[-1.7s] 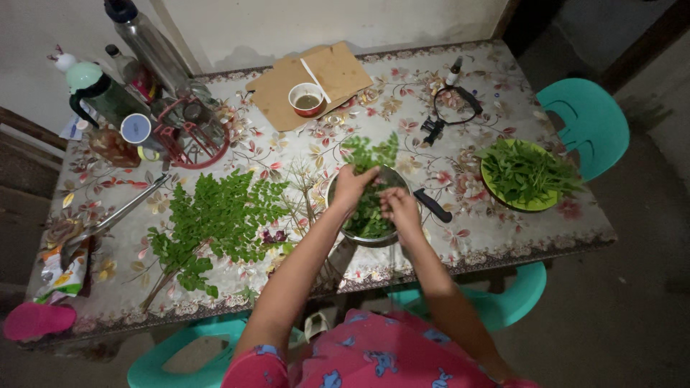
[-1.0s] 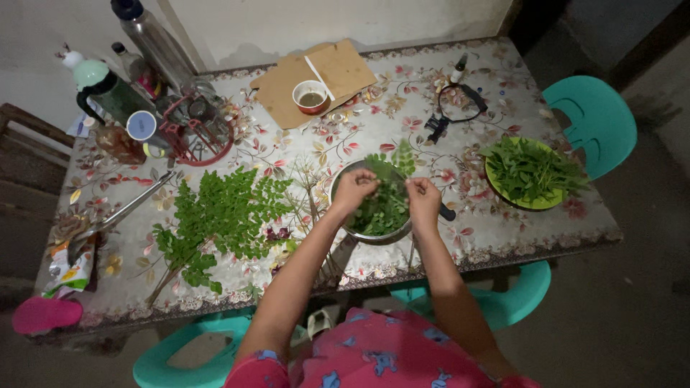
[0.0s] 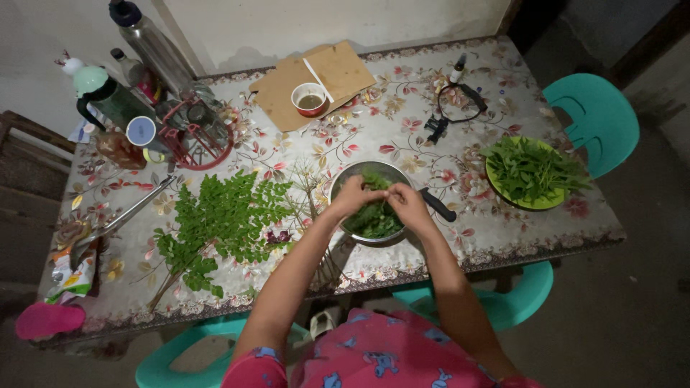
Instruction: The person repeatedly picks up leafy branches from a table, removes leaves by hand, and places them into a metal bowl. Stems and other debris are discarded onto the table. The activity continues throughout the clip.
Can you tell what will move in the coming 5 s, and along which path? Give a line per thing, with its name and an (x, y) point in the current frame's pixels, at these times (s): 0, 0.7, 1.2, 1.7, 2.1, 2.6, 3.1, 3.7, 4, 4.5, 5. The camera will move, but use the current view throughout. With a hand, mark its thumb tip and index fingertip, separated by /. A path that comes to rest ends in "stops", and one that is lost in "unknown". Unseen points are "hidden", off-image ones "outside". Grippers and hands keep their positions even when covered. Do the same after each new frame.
leafy moringa branch: (382, 188) (389, 191) (392, 192) (425, 195) (378, 194) (308, 205) (288, 196) hidden hidden hidden hidden
leafy moringa branch: (243, 210) (243, 210) (243, 210) (243, 210) (243, 210) (230, 213) (225, 216) (110, 139) (240, 118) (360, 94) (425, 101)
left hand: (385, 195)/(385, 190) (384, 199)/(381, 192) (380, 195)/(378, 191) (363, 198)/(364, 192) (345, 209)/(349, 197) (228, 242)/(230, 239) (197, 258)/(196, 257) (167, 205)/(162, 208) (273, 179)/(268, 178) (369, 188)/(366, 180) (364, 184)/(361, 180)
right hand: (386, 196)/(389, 198) (399, 192)/(401, 193) (408, 192)/(409, 192) (429, 181)/(426, 185) (377, 171)/(375, 173) (284, 164)/(287, 162) (274, 204)/(287, 171) (276, 221)/(274, 209) (292, 214)/(287, 212) (378, 186)/(375, 185) (440, 181)/(438, 182)

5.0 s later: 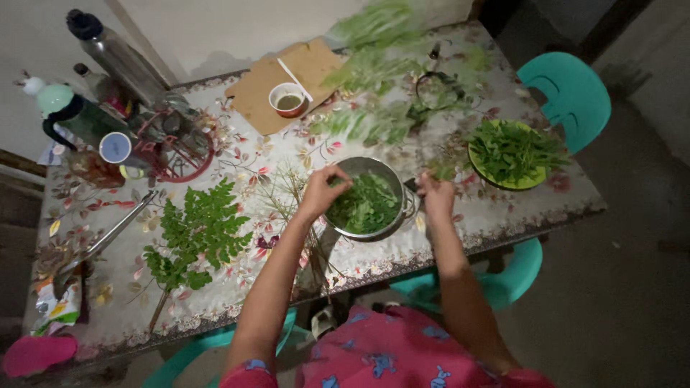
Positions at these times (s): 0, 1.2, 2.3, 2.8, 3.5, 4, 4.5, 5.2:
leafy moringa branch: (401, 97) (336, 116) (342, 141) (338, 148) (425, 119) (343, 139) (413, 114) (408, 115)
left hand: (349, 185)/(345, 182) (358, 188)/(356, 185) (376, 178)/(374, 180) (352, 177)/(354, 179) (353, 181)/(349, 177) (376, 188)/(372, 176) (367, 189)/(361, 182) (371, 174)/(368, 163)
right hand: (424, 175)/(422, 176) (391, 183)/(394, 182) (382, 185)/(387, 175) (399, 179)/(402, 172) (427, 171)/(431, 174) (379, 186)/(382, 183) (419, 178)/(421, 176) (412, 188)/(413, 185)

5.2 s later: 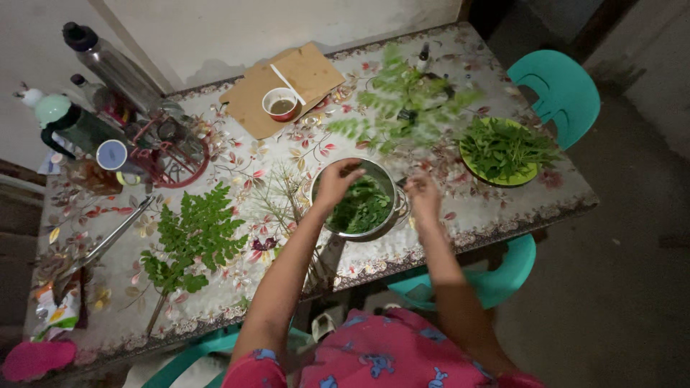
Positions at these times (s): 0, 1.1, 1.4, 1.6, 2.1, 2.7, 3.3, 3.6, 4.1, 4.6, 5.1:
leafy moringa branch: (401, 113) (443, 139) (408, 146) (369, 149) (346, 166) (399, 137) (358, 153) (361, 160) (374, 156) (371, 165) (360, 175)
left hand: (365, 172)/(362, 161) (340, 165)/(336, 162) (367, 192)/(360, 173) (378, 194)/(367, 170) (363, 178)/(359, 172) (355, 187)/(351, 176) (370, 172)/(367, 170) (373, 176)/(371, 175) (358, 171)/(360, 169) (368, 181)/(363, 171) (365, 176)/(362, 180)
right hand: (407, 186)/(408, 183) (434, 171)/(431, 164) (413, 182)/(415, 169) (393, 179)/(396, 173) (382, 178)/(385, 174) (416, 176)/(412, 167) (376, 187)/(372, 191) (377, 178)/(379, 177) (394, 174)/(394, 172) (390, 180)/(390, 180) (381, 184)/(381, 185)

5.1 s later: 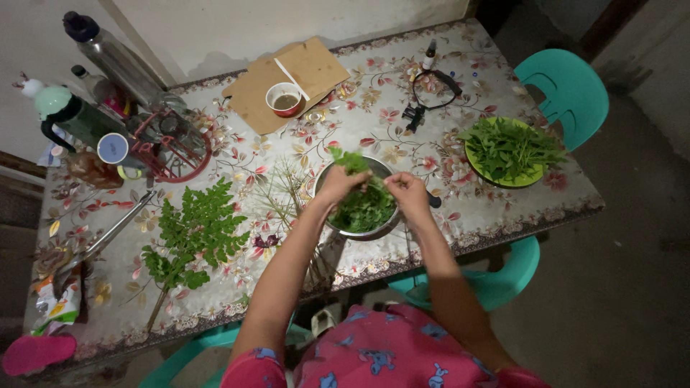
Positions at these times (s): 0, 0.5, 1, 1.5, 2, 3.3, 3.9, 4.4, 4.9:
leafy moringa branch: (364, 172) (373, 177) (374, 178) (370, 187) (411, 191) (286, 197) hidden hidden hidden
leafy moringa branch: (201, 227) (201, 227) (201, 227) (201, 227) (201, 227) (201, 227) (190, 237) (142, 192) (298, 132)
left hand: (370, 174)/(366, 177) (357, 169)/(356, 172) (362, 179)/(362, 178) (362, 183)/(361, 183) (329, 176)/(332, 168) (204, 262)/(201, 259) (155, 294)/(151, 294) (177, 263)/(168, 246) (301, 200)/(293, 195)
right hand: (386, 182)/(385, 183) (392, 182)/(395, 183) (390, 184)/(391, 185) (379, 192)/(380, 192) (415, 192)/(415, 195) (262, 159)/(279, 145) (259, 211)/(260, 188) (234, 243)/(226, 239) (303, 192)/(303, 193)

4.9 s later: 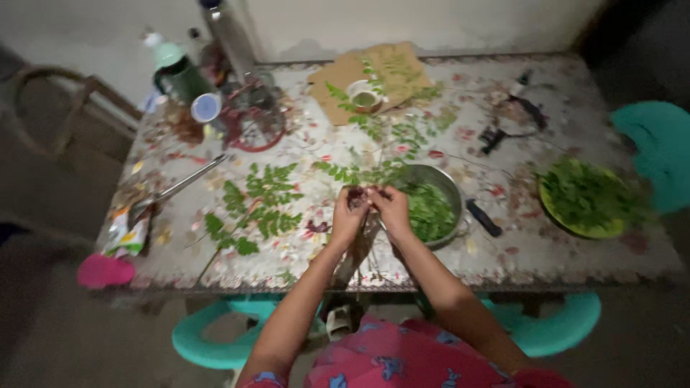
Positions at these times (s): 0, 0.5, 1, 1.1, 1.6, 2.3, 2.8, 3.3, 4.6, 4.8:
leafy moringa branch: (379, 135) (459, 135) (524, 150) (522, 157) (437, 138) (426, 134) (482, 134) (419, 141) (435, 152) (443, 156)
left hand: (369, 199)/(363, 192) (434, 201)/(432, 198) (406, 179)/(403, 172) (411, 198)/(408, 182) (448, 219)/(446, 203) (420, 190)/(419, 192) (410, 190)/(405, 187) (442, 176)/(436, 183) (436, 185)/(441, 181) (439, 195)/(440, 172)
right hand: (371, 192)/(370, 193) (436, 206)/(434, 204) (482, 218)/(482, 220) (481, 218)/(481, 218) (451, 212)/(448, 211) (463, 209)/(462, 208) (488, 212)/(487, 210) (444, 220)/(444, 213) (451, 210)/(449, 209) (451, 208)/(438, 211)

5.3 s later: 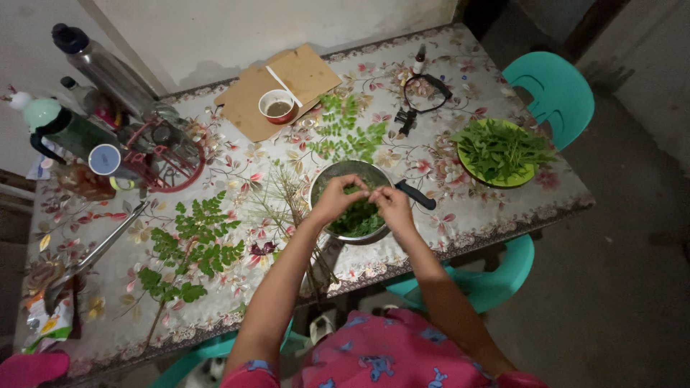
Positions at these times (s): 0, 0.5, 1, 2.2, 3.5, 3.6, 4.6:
leafy moringa branch: (350, 138) (363, 139) (369, 140) (361, 163) (366, 159) (363, 159) (382, 168)
left hand: (367, 194)/(364, 192) (365, 192)/(365, 182) (359, 193)/(358, 187) (365, 181)/(360, 175) (382, 194)/(372, 177) (375, 188)/(370, 183) (347, 172)/(338, 159)
right hand: (374, 195)/(370, 199) (386, 192)/(381, 200) (389, 189)/(385, 195) (372, 193)/(370, 187) (382, 189)/(381, 184) (381, 190)/(379, 186) (407, 180)/(405, 182)

